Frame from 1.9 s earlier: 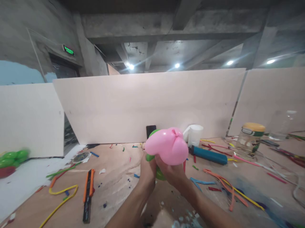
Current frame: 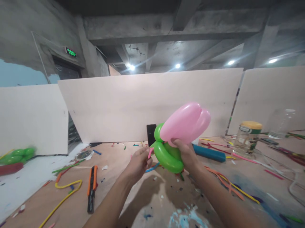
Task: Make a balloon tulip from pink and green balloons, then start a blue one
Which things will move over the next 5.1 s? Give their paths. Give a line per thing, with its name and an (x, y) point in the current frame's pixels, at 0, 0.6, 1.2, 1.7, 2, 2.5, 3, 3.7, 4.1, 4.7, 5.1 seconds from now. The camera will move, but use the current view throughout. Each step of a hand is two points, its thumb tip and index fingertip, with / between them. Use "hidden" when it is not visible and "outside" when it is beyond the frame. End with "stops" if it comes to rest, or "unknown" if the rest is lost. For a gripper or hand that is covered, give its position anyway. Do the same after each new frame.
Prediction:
pink and green balloon tulip: (178, 136) (172, 137) (169, 138) (172, 133) (164, 132) (171, 127) (165, 129) (152, 128) (155, 125) (161, 136) (151, 133)
left hand: (153, 148)/(152, 155) (145, 154)/(149, 156) (145, 150)/(140, 161) (144, 151)/(144, 159) (147, 147)/(145, 158) (155, 152)/(161, 154) (152, 147)/(157, 152) (148, 148)/(151, 148) (155, 158)/(159, 162) (154, 146)/(157, 158) (141, 143)/(144, 149)
right hand: (170, 138)/(167, 134) (163, 142)/(160, 137) (164, 151)/(154, 147) (168, 141)/(163, 143) (172, 135)/(163, 141) (153, 150)/(149, 141) (169, 135)/(159, 142) (151, 147)/(151, 135) (161, 142)/(150, 141) (173, 137)/(157, 160) (157, 146)/(162, 132)

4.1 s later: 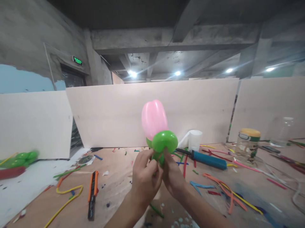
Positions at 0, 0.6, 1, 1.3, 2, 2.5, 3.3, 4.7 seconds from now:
pink and green balloon tulip: (157, 132) (163, 142) (153, 140) (157, 141) (160, 147) (146, 138) (162, 136) (158, 139)
left hand: (157, 164)/(161, 167) (156, 152)/(159, 164) (143, 148)/(146, 154) (145, 148)/(144, 159) (154, 151)/(156, 154) (142, 148)/(141, 148) (150, 152)/(153, 153) (157, 159)/(162, 157)
right hand: (162, 148)/(152, 147) (174, 143)/(159, 166) (159, 151)/(163, 139) (169, 141)/(165, 139) (165, 149)/(160, 144) (155, 154)/(164, 141) (161, 151)/(159, 146) unknown

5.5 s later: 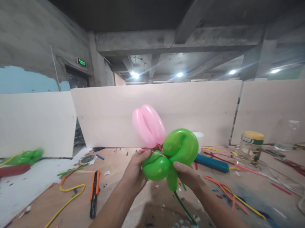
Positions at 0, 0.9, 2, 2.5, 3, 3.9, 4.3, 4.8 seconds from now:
pink and green balloon tulip: (164, 147) (168, 145) (172, 146) (166, 176) (157, 155) (167, 150) (168, 148) (170, 147)
left hand: (153, 150)/(157, 149) (151, 159)/(156, 158) (156, 157)/(158, 158) (160, 177)/(161, 177) unknown
right hand: (171, 163)/(164, 161) (154, 164)/(152, 158) (176, 144)/(163, 144) unknown

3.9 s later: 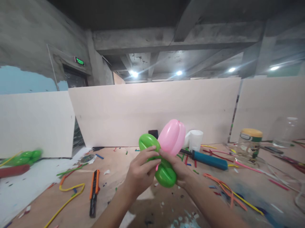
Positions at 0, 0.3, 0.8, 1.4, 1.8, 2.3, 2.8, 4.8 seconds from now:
pink and green balloon tulip: (165, 148) (166, 147) (169, 145) (163, 152) (159, 164) (162, 149) (165, 146) (131, 133)
left hand: (154, 162)/(162, 162) (153, 159)/(160, 158) (153, 155)/(155, 154) (154, 158)/(157, 156) (154, 168)/(151, 171) (153, 156)/(156, 151) (155, 157)/(154, 144) (146, 156)/(146, 149)
right hand: (159, 150)/(153, 150) (160, 148)/(155, 148) (163, 147)/(159, 144) (165, 148)/(159, 150) (162, 157)/(153, 158) (163, 149)/(160, 145) (159, 157)/(157, 150) (151, 166)/(151, 156)

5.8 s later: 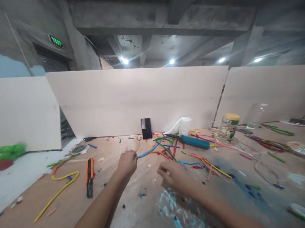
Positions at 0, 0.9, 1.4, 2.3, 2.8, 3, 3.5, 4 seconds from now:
uninflated blue balloon: (149, 152) (140, 138) (139, 148) (143, 147) stops
teal and black balloon pump: (193, 142) (193, 142) (183, 139) (167, 161) stops
left hand: (138, 157)/(137, 158) (129, 117)/(130, 116) (139, 128)/(138, 125) (146, 128)/(147, 128) (146, 128)/(147, 131) stops
right hand: (159, 171)/(161, 177) (171, 137)/(173, 139) (182, 143)/(183, 139) (168, 172)/(164, 160) (167, 173)/(163, 161) stops

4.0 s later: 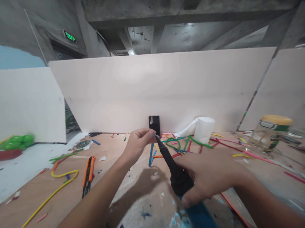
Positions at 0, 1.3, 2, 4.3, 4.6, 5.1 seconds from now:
uninflated blue balloon: (151, 157) (151, 158) (151, 158) (146, 129) (169, 158) (175, 77)
left hand: (155, 131)/(157, 134) (155, 130)/(156, 132) (155, 131)/(157, 134) (144, 126)/(138, 121) (139, 136)/(133, 132) (149, 141)/(155, 148)
right hand: (187, 208)/(178, 181) (185, 206)/(178, 181) (186, 208)/(178, 184) (146, 128)/(142, 133) (173, 175)/(177, 177) (172, 60)/(205, 80)

